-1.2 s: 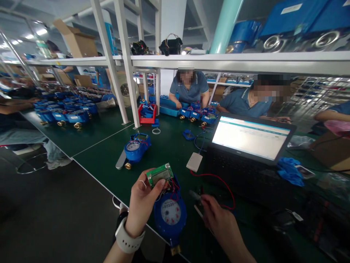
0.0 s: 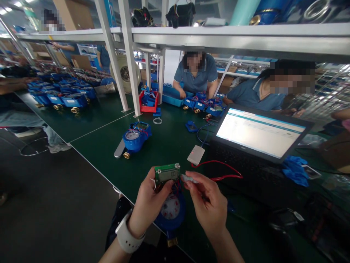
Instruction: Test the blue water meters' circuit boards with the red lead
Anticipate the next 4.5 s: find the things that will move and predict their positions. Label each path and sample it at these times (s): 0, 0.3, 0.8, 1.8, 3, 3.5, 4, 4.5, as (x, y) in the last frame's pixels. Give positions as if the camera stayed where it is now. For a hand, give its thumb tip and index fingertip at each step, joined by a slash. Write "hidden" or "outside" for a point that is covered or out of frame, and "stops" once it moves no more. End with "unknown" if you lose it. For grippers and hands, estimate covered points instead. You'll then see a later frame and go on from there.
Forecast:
red test lead with grey probe: (220, 178) (219, 178) (216, 171) (216, 169) (217, 170) stops
right hand: (190, 185)/(190, 177) (189, 185)/(188, 177) (188, 182)/(185, 177) stops

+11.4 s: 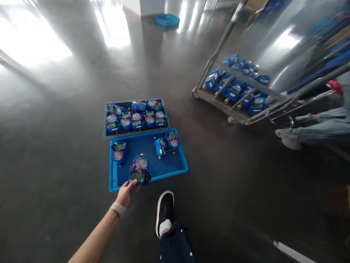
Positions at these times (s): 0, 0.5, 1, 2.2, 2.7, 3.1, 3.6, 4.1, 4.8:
green circuit board with display: (137, 177) outside hidden hidden hidden hidden hidden hidden hidden

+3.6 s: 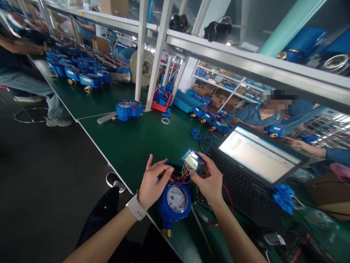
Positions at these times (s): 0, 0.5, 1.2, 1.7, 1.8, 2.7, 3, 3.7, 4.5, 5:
red test lead with grey probe: (230, 197) (230, 197) (230, 197) (230, 197) (230, 197) (242, 182) (222, 177) (213, 164) (209, 164) (206, 159)
blue water meter: (175, 197) (175, 197) (175, 197) (174, 196) (176, 196) (177, 195) (177, 193) (178, 188) (178, 189) (176, 191)
green circuit board with display: (192, 161) (192, 159) (185, 170) (179, 172) (179, 173) stops
left hand: (173, 171)/(176, 173) (175, 169)/(176, 172) (168, 185)/(171, 186) (175, 175)/(170, 158) (180, 178)/(176, 161) (178, 180)/(177, 165) (177, 181)/(176, 165) stops
right hand: (191, 168)/(196, 154) (192, 166)/(197, 152) (188, 179)/(184, 162) (183, 182)/(176, 164) (188, 180)/(183, 161) (236, 198)/(239, 197) (237, 194)/(232, 190) (199, 180)/(195, 175) (198, 180)/(193, 175) (195, 176)/(192, 175)

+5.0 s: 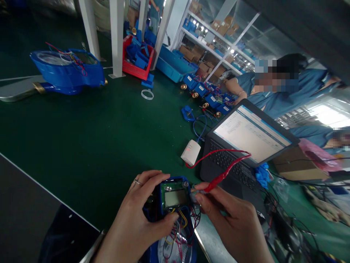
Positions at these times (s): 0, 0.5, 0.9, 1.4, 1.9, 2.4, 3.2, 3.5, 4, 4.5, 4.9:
red test lead with grey probe: (223, 176) (223, 176) (226, 180) (226, 180) (222, 179) (217, 176) (221, 177) (227, 182) (227, 183) (224, 180) (222, 178)

